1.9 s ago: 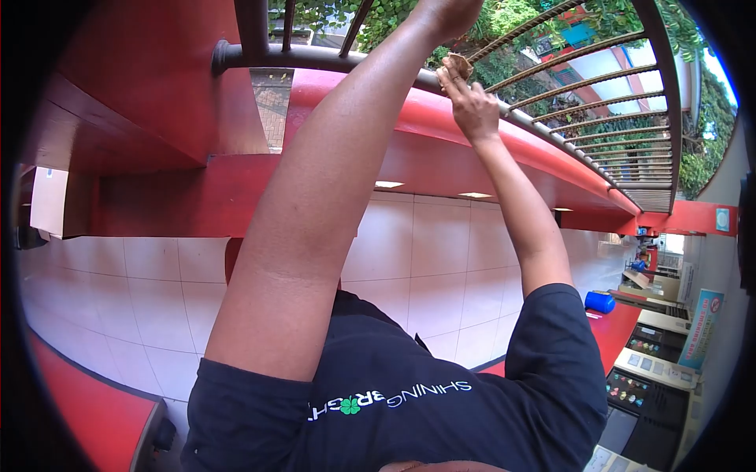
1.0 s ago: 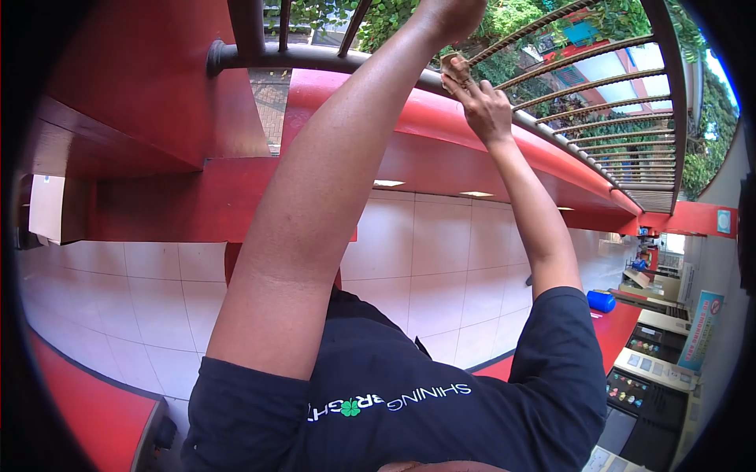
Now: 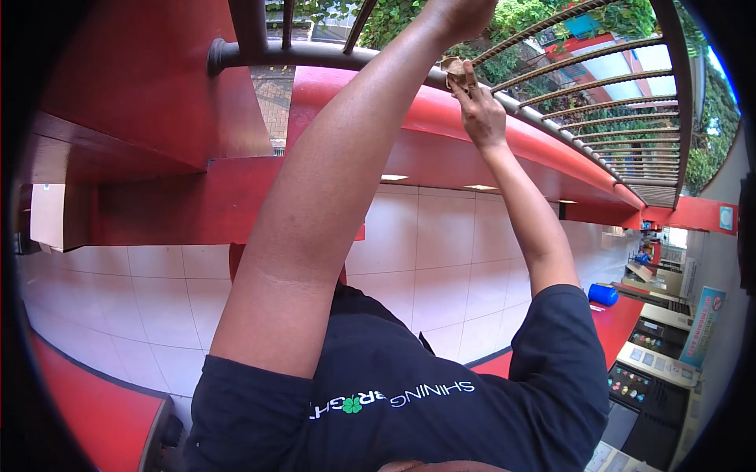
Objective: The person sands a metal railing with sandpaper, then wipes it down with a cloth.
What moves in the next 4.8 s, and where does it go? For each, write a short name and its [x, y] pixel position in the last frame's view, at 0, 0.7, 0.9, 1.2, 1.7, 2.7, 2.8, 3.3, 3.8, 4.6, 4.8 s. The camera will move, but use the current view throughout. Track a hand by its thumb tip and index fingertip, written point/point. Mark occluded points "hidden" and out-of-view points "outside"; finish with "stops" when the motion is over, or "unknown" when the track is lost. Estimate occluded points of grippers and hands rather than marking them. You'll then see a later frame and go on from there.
crumpled tan-backed sandpaper: [457, 73] [460, 68] [511, 28] outside outside outside outside outside outside outside outside
right hand: [466, 91]/[441, 78] [469, 87]/[444, 72] [520, 54]/[499, 35] [634, 12]/[636, 20] [625, 24]/[631, 32] [594, 3]/[599, 4] outside outside outside outside outside

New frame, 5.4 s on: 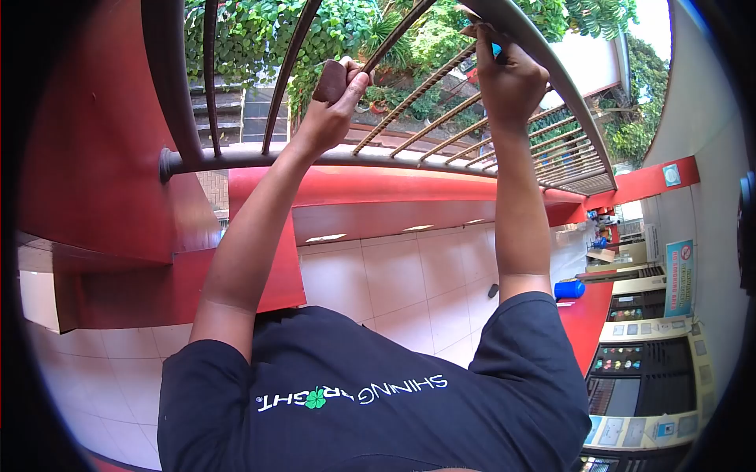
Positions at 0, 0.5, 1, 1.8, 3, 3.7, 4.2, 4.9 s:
crumpled tan-backed sandpaper: [471, 21] [401, 149] [382, 251] [474, 25] [438, 67] [464, 49] [413, 103] [396, 176]
right hand: [479, 38]/[482, 32] [409, 158]/[414, 152] [391, 231]/[382, 243] [485, 64]/[461, 34] [443, 70]/[445, 68] [482, 78]/[460, 46] [436, 117]/[418, 101] [411, 172]/[398, 161]

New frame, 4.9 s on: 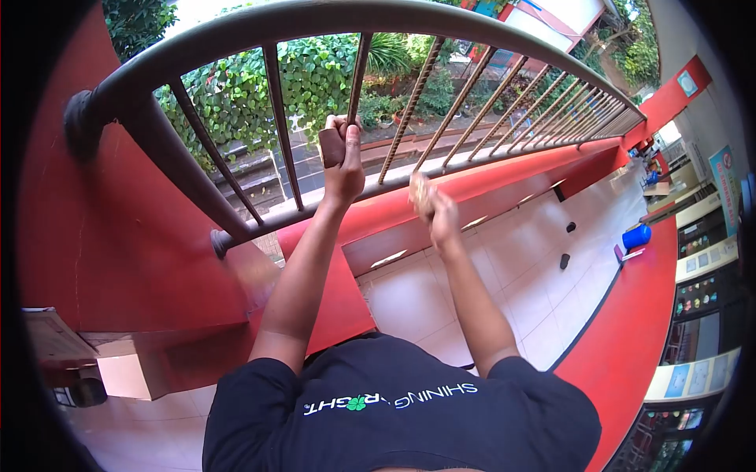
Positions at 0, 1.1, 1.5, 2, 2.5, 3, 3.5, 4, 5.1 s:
crumpled tan-backed sandpaper: [419, 194] [455, 74] [451, 77] [457, 70] [435, 67] [439, 57] [433, 60] [420, 77] [450, 85]
right hand: [431, 186]/[417, 179] [461, 87]/[469, 69] [440, 68]/[444, 63] [471, 66]/[472, 60] [436, 70]/[419, 55] [435, 65]/[424, 45] [420, 61]/[423, 51] [410, 71]/[411, 65] [434, 81]/[439, 80]

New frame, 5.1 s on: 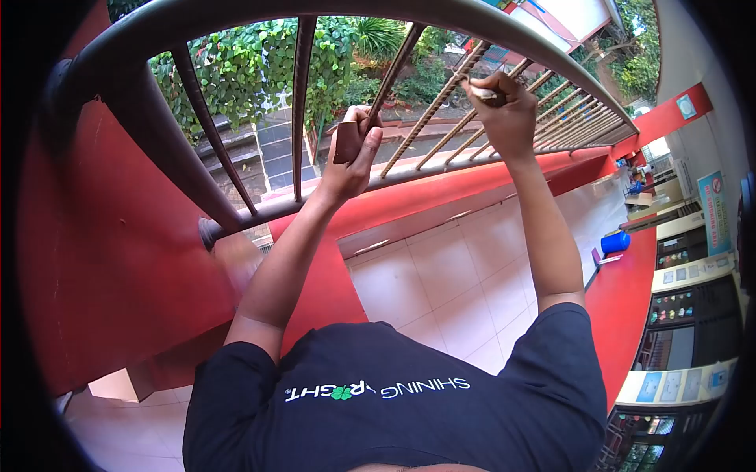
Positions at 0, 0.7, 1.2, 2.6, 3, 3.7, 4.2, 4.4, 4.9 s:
crumpled tan-backed sandpaper: [484, 93] [386, 290] [400, 290] [402, 70] [389, 84] [401, 65] [370, 118] [368, 125] [385, 93]
folded dark brown sandpaper: [347, 142] [339, 270] [355, 302] [288, 141] [290, 144] stops
left hand: [380, 128]/[375, 127] [360, 269]/[349, 260] [379, 294]/[380, 288] [312, 128]/[309, 131] stops
right hand: [469, 86]/[474, 86] [395, 278]/[379, 273] [403, 286]/[396, 273] [503, 32]/[393, 29] [423, 77]/[386, 43] [489, 40]/[389, 33] [434, 106]/[359, 101] [430, 113]/[356, 111] [456, 97]/[367, 93]

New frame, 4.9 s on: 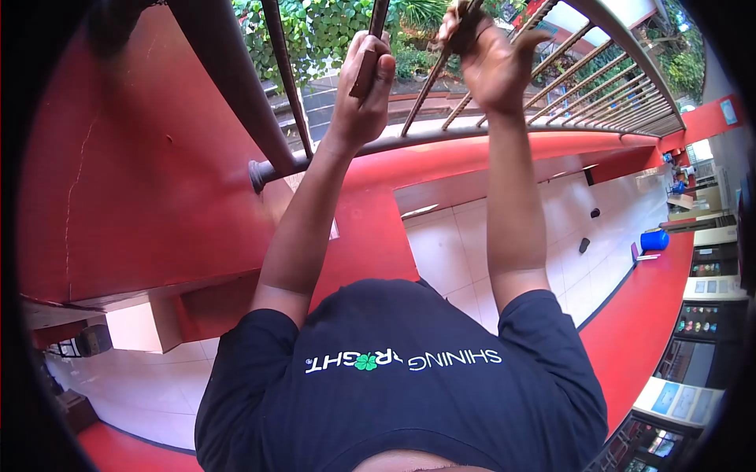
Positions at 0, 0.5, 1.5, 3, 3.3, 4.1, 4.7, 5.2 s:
crumpled tan-backed sandpaper: [462, 31] [444, 50] [442, 51] [406, 126] [460, 17] [435, 56] [434, 67] [405, 120]
right hand: [532, 41]/[443, 31] [501, 46]/[430, 38] [499, 47]/[437, 34] [393, 134]/[401, 119] [442, 50]/[440, 34] [443, 51]/[427, 50] [455, 71]/[426, 53] [400, 125]/[399, 115]

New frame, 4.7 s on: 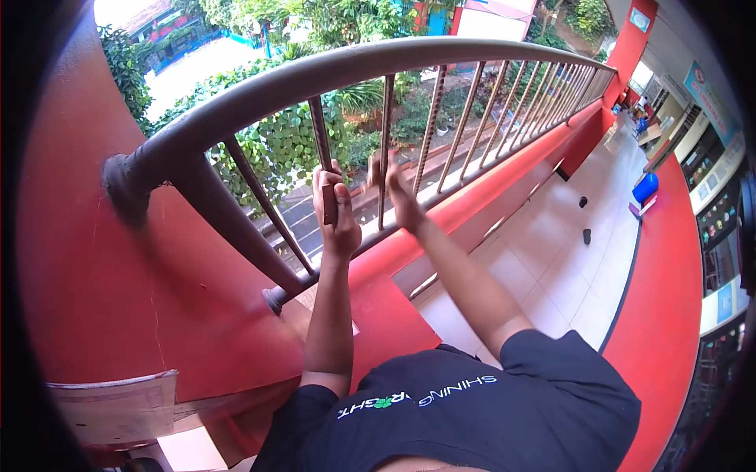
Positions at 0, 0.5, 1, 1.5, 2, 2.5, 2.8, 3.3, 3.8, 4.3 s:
crumpled tan-backed sandpaper: [378, 170] [376, 216] [415, 209] [420, 245] [380, 125] [384, 114] [378, 121] [372, 171] [374, 203] [379, 103]
folded dark brown sandpaper: [328, 203] [329, 201] [329, 199] [332, 194] [331, 194] [333, 196] [332, 194] [339, 224] [331, 225] [298, 203]
left hand: [342, 181]/[346, 185] [342, 180]/[344, 185] [343, 180]/[343, 187] [342, 179]/[342, 184] [343, 182]/[339, 178] [344, 180]/[340, 182] [345, 182]/[341, 184] [333, 200]/[330, 209] [370, 201]/[353, 210] [301, 170]/[298, 188]
right hand: [394, 169]/[369, 159] [373, 222]/[369, 213] [429, 198]/[421, 186] [421, 231]/[415, 230] [397, 134]/[369, 133] [412, 116]/[373, 111] [407, 126]/[364, 127] [408, 181]/[365, 201] [408, 202]/[369, 215] [404, 119]/[369, 116]

